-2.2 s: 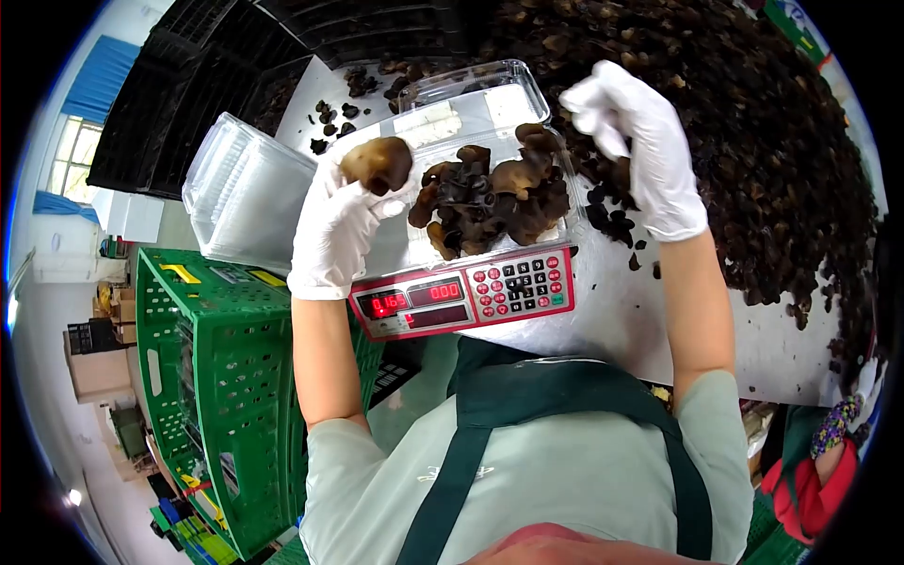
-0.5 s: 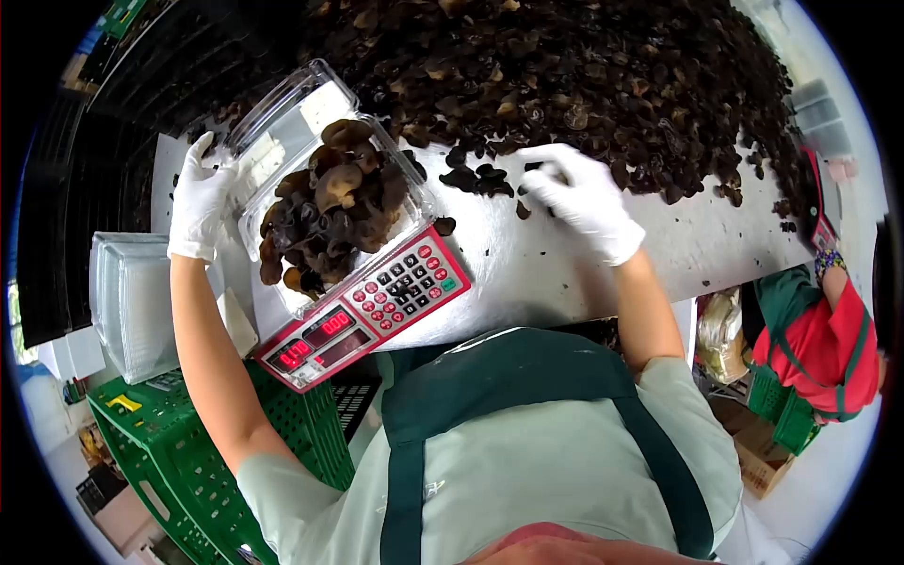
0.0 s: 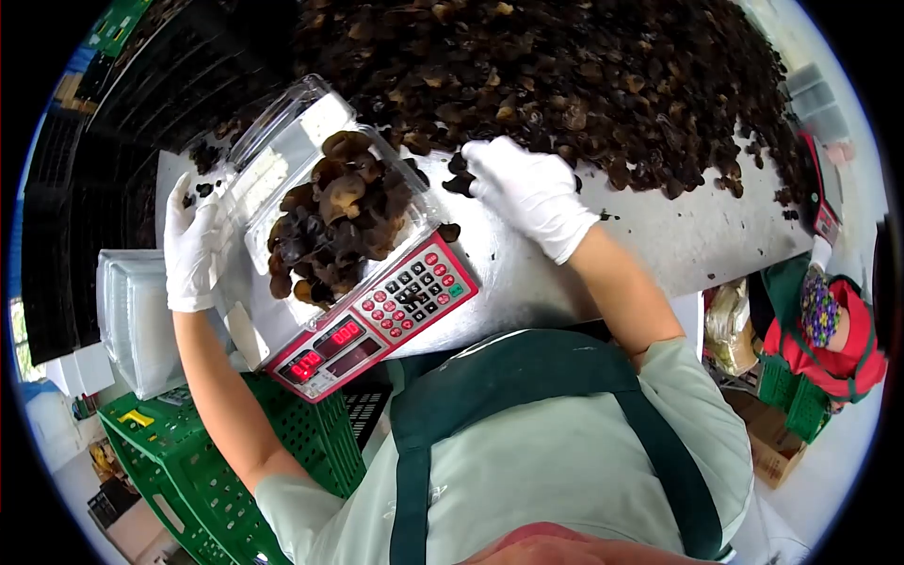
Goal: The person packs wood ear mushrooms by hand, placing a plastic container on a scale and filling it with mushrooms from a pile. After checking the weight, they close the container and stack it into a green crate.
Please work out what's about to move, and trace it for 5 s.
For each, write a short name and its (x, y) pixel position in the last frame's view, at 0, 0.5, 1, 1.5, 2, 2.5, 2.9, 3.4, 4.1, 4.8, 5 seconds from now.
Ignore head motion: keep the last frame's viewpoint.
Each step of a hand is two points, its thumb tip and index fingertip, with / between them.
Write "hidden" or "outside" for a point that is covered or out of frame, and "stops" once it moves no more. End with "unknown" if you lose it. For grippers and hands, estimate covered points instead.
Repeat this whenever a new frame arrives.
clear plastic clamshell container: (331, 201) (326, 202) (291, 203) (313, 219) (333, 213) (362, 234) (330, 416) (156, 536) hidden hidden hidden
clear plastic clamshell container: hidden hidden hidden hidden hidden hidden hidden hidden hidden (155, 250) (287, 261)
left hand: (209, 193)/(192, 174) (230, 168)/(209, 156) (202, 189)/(188, 157) (222, 252)/(204, 214) (301, 308)/(239, 263) (332, 387)/(272, 328) (302, 526)/(240, 440) (157, 550)/(151, 536) (140, 321)/(126, 279) (220, 301)/(211, 286) (339, 327)/(323, 296)
right hand: (480, 187)/(470, 152) (325, 180)/(319, 139) (326, 221)/(300, 201) (318, 258)/(277, 261) (416, 185)/(391, 169) (433, 244)/(404, 194) (317, 440)/(298, 364) (395, 240)/(371, 216) (596, 266)/(586, 255) (606, 263)/(609, 244) (638, 219)/(668, 186)

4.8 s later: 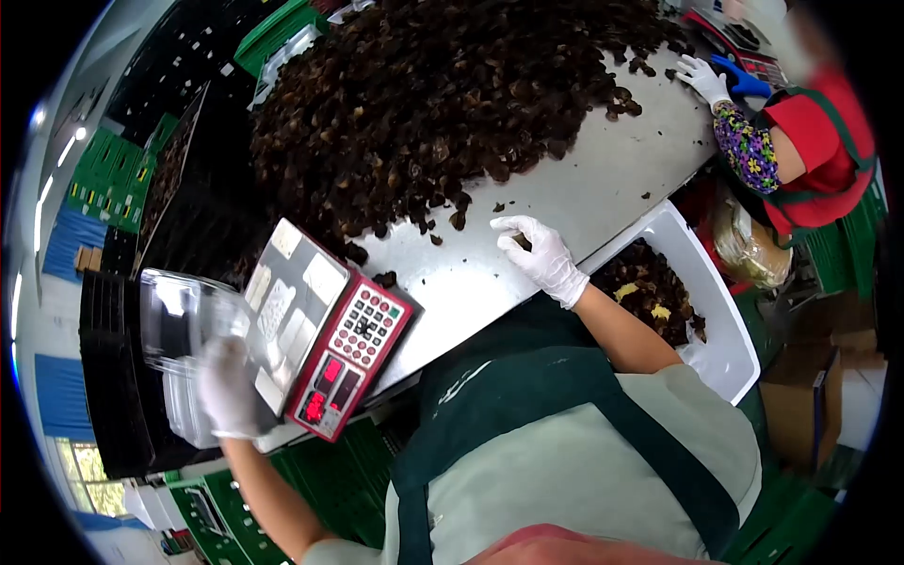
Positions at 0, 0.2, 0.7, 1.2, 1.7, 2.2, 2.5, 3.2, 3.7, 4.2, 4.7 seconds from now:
clear plastic clamshell container: (195, 322) (276, 323) (276, 314) (285, 299) (298, 296) (304, 291) stops
handful of wood ear mushrooms: hidden hidden hidden (493, 115) (318, 215) (298, 296) (296, 297) (307, 308) (309, 299) stops
left hand: (235, 346)/(229, 339) (316, 358)/(300, 338) (261, 377)/(249, 368) (279, 364)/(261, 350) (297, 351)/(255, 337) (290, 331)/(266, 319) (285, 333)/(273, 324) (288, 351)/(274, 347) (259, 298)/(222, 285) (304, 332)/(309, 320) (300, 345)/(292, 317)
right hand: (501, 239)/(498, 224) (512, 191)/(514, 150) (474, 156)/(459, 121) (458, 118)/(466, 116) (256, 223)/(265, 229) (232, 301)/(246, 315) (228, 299)/(246, 315) (242, 309)/(246, 299) (277, 248)/(276, 250) (577, 217)/(562, 207) (460, 207)/(428, 154)

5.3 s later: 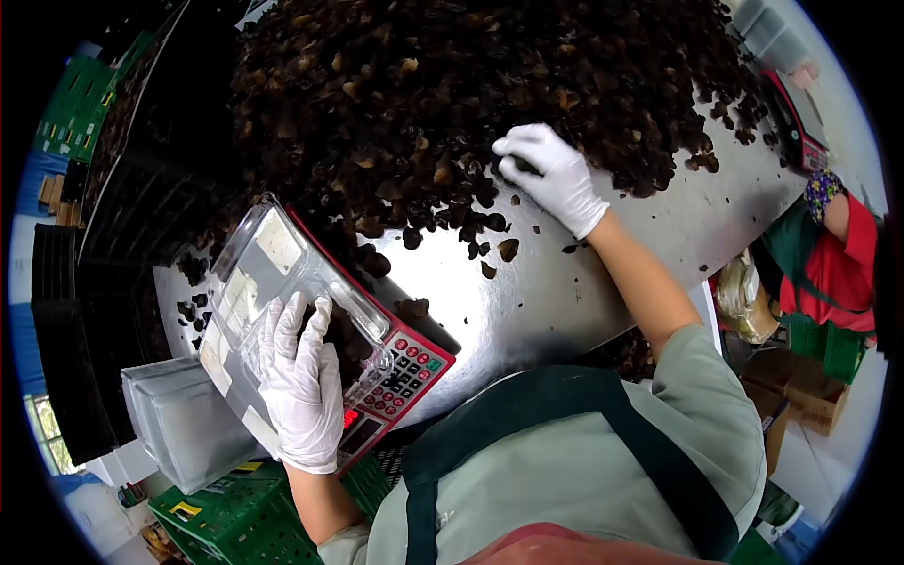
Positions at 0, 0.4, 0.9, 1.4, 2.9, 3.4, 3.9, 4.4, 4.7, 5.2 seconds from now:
handful of wood ear mushrooms: (520, 162) (526, 151) (453, 212) (480, 220) hidden hidden hidden hidden hidden hidden
left hand: (317, 353)/(321, 306) (278, 374)/(239, 333) (403, 365)/(403, 317) (349, 345)/(335, 327) (483, 423)/(474, 383) (435, 446)/(439, 432) (322, 362)/(296, 325) (284, 363)/(248, 330) (242, 405)/(208, 388) (276, 392)/(241, 363)
right hand: (503, 163)/(500, 150) (519, 109)/(488, 115) (431, 169)/(399, 183) (473, 170)/(432, 203) (636, 321)/(617, 296) (547, 304)/(527, 303) (454, 229)/(442, 206) (476, 170)/(450, 172) (435, 156)/(434, 161) (292, 389)/(241, 365)

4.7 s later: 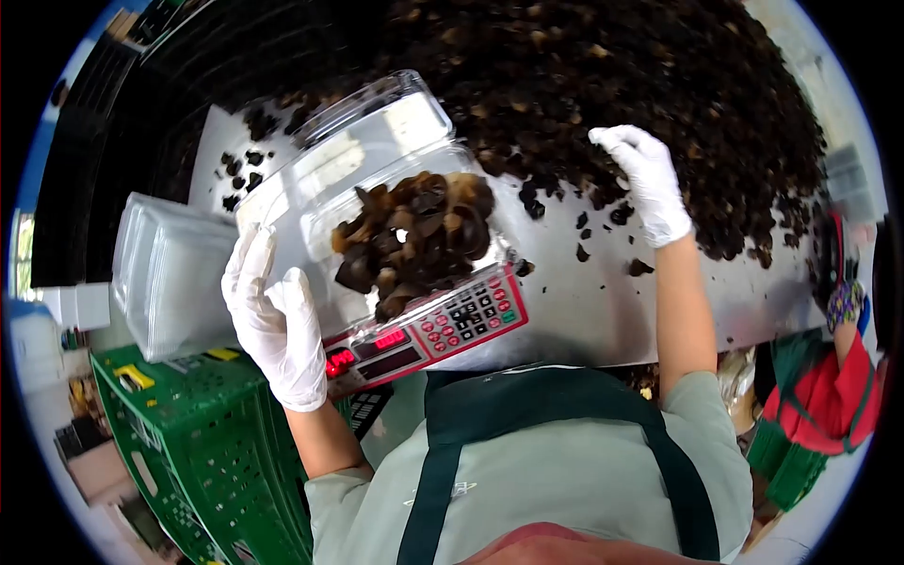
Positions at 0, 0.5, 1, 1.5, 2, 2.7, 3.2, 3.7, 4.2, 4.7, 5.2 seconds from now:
clear plastic clamshell container: (398, 205) (398, 205) (398, 205) (398, 205) (398, 205) (368, 191) (403, 227) (407, 235) (376, 263) (419, 244) (148, 506)
left hand: (293, 275)/(265, 235) (356, 273)/(333, 221) (249, 231)/(218, 185) (286, 170)/(263, 126) (297, 140)/(283, 106) (275, 131)/(236, 96) (355, 313)/(329, 257) (369, 318)/(316, 257) (265, 267)/(233, 216) (367, 224)/(354, 201) (138, 533)/(134, 522)
right hand: (601, 135)/(593, 138) (387, 276)/(339, 221) (554, 177)/(540, 155) (612, 232)/(617, 197) (593, 206)/(586, 188) (389, 249)/(344, 212) (505, 228)/(484, 179) (511, 227)/(482, 179) (599, 261)/(579, 252) (478, 318)/(464, 303) (428, 366)/(403, 332)

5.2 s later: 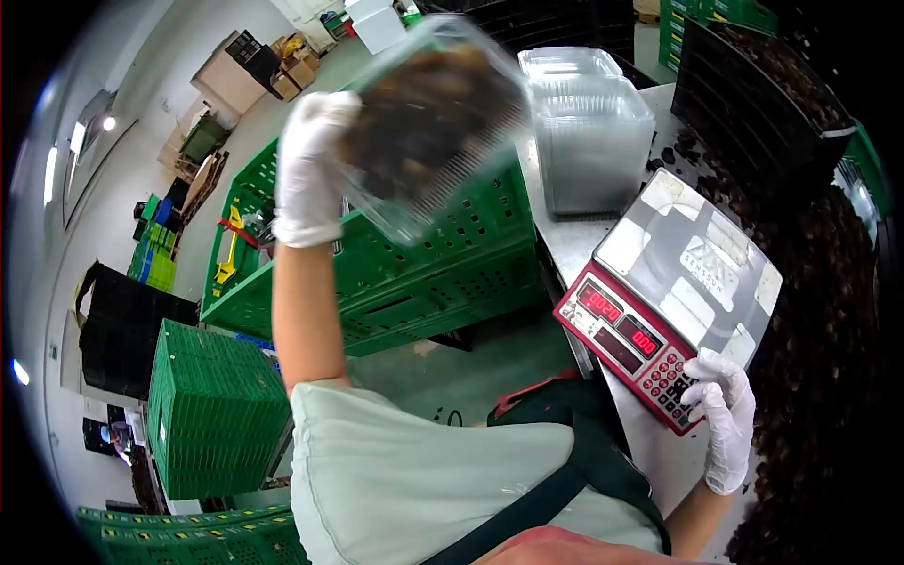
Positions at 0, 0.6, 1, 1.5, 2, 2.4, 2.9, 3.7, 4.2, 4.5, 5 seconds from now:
handful of wood ear mushrooms: hidden hidden hidden hidden (758, 516) (773, 510) (728, 296) (714, 306) stops
handful of wood ear mushrooms: hidden hidden hidden hidden hidden hidden hidden hidden (769, 463) (781, 466) (788, 342)
left hand: (348, 103)/(350, 99) (408, 84)/(403, 66) (592, 99)/(578, 92) (689, 314)/(701, 311) (699, 319)/(713, 302) (688, 286)/(698, 264) (684, 310)/(708, 254) (709, 326)/(728, 264) (689, 317)/(715, 262) (683, 309)/(710, 257) (718, 289)/(748, 257)
right hand: (707, 383)/(705, 355) (743, 448)/(741, 432) (705, 470)/(704, 459) (745, 534)/(768, 551) (765, 509)/(772, 517) (798, 512)/(797, 503) (747, 319)/(758, 301) (762, 466)/(797, 465) (778, 461)/(787, 461) (813, 461)/(809, 442) (831, 319)/(807, 298)

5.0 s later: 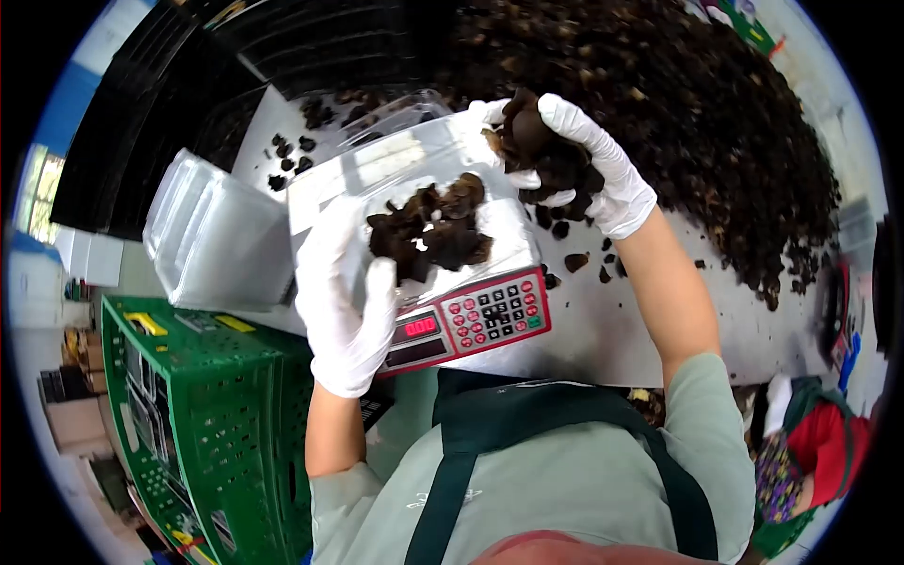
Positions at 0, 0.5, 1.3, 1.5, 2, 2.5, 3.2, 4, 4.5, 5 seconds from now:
handful of wood ear mushrooms: (544, 153) (444, 177) (437, 215) stops
left hand: (381, 257)/(359, 205) (373, 208)/(366, 198) (522, 353)/(510, 344) (576, 369)/(570, 343) (449, 236)/(458, 169) (447, 239)/(438, 174) (293, 255)/(264, 218) (310, 185)/(299, 151) (416, 122)/(423, 107) (395, 220)/(399, 185)
right hand: (544, 96)/(494, 113) (394, 169)/(384, 171) (517, 345)/(493, 317) (591, 346)/(586, 337) (720, 342)/(725, 321) (616, 246)/(618, 230) (516, 165)/(515, 134) (655, 240)/(670, 211) (622, 250)/(625, 236) (633, 252)/(633, 241)

